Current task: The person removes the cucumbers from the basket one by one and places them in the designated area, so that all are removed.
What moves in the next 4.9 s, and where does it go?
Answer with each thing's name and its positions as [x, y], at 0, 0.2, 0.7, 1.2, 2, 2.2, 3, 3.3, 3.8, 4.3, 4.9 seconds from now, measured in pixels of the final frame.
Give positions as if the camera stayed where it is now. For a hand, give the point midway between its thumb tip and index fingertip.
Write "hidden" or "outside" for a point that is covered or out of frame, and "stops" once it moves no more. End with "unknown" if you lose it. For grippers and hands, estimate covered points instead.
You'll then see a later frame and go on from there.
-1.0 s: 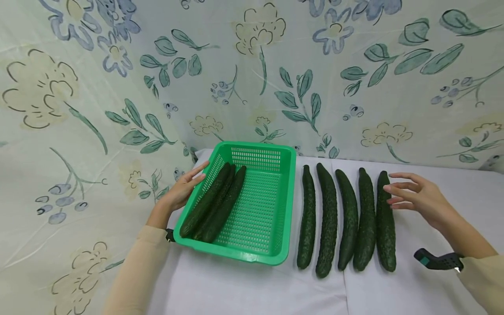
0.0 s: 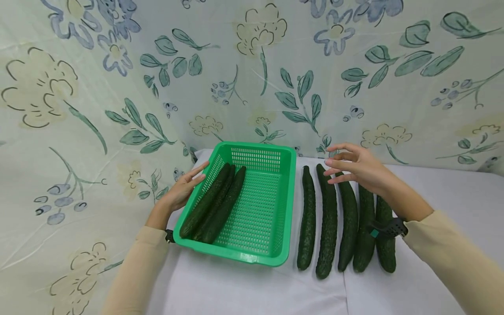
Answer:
right hand: [331, 156] [316, 153] [286, 150] [261, 159] [242, 176] [240, 178] [233, 185] [232, 188] [231, 191] [231, 189] [230, 184]

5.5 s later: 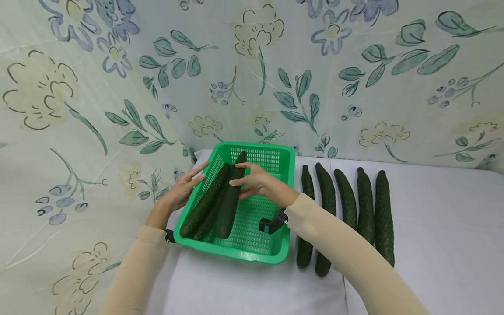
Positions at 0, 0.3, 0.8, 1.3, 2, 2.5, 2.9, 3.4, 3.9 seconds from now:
dark green cucumber: [232, 196] [238, 193] [249, 194] [266, 199] [294, 206] [312, 207] [330, 208] [357, 211] [373, 215]
right hand: [237, 174] [242, 169] [253, 167] [269, 169] [295, 174] [313, 177] [331, 178] [358, 181] [374, 186]

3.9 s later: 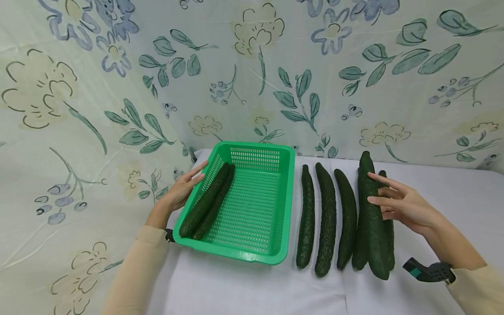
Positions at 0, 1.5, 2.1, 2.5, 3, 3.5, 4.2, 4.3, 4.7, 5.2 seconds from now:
dark green cucumber: [373, 215] [410, 221] [411, 223] [408, 224] [406, 223] stops
right hand: [374, 186] [412, 193] [411, 196] [407, 197] [407, 200] [408, 199] [403, 179] [398, 177] [377, 164] [342, 153]

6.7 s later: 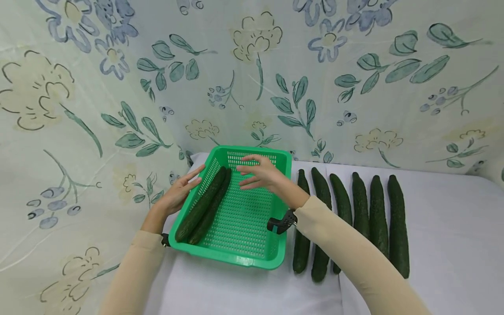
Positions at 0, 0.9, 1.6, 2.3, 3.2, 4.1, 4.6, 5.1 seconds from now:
dark green cucumber: [202, 205] [202, 205] [202, 205] [202, 204] [206, 203] [213, 196] [229, 188] [251, 189]
right hand: [243, 163] [219, 179] [214, 182] [212, 183] [216, 181] [224, 167] [238, 160] [257, 158]

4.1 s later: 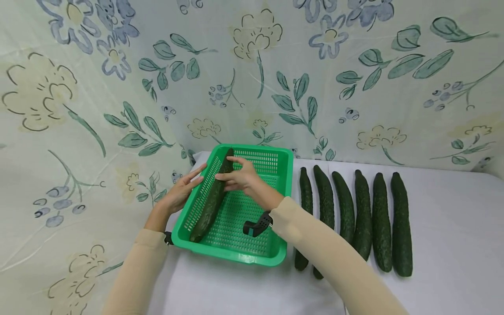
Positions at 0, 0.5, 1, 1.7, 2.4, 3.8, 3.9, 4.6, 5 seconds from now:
dark green cucumber: [215, 194] [231, 187] [252, 187] [277, 199] [308, 205] [366, 217] [370, 218] [402, 221] [416, 223]
right hand: [225, 166] [240, 158] [258, 156] [281, 167] [311, 172] [366, 184] [371, 185] [405, 188] [418, 191]

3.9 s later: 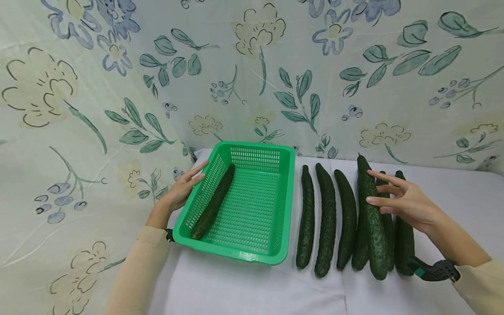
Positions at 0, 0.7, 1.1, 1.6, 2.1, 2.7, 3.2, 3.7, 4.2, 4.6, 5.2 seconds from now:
dark green cucumber: [373, 217] [405, 221] [419, 222] [425, 224] [431, 227] [432, 231] [428, 232] stops
right hand: [374, 183] [408, 187] [422, 189] [429, 192] [435, 196] [433, 198] [428, 201] [429, 200] [438, 197] [432, 186] [396, 171]

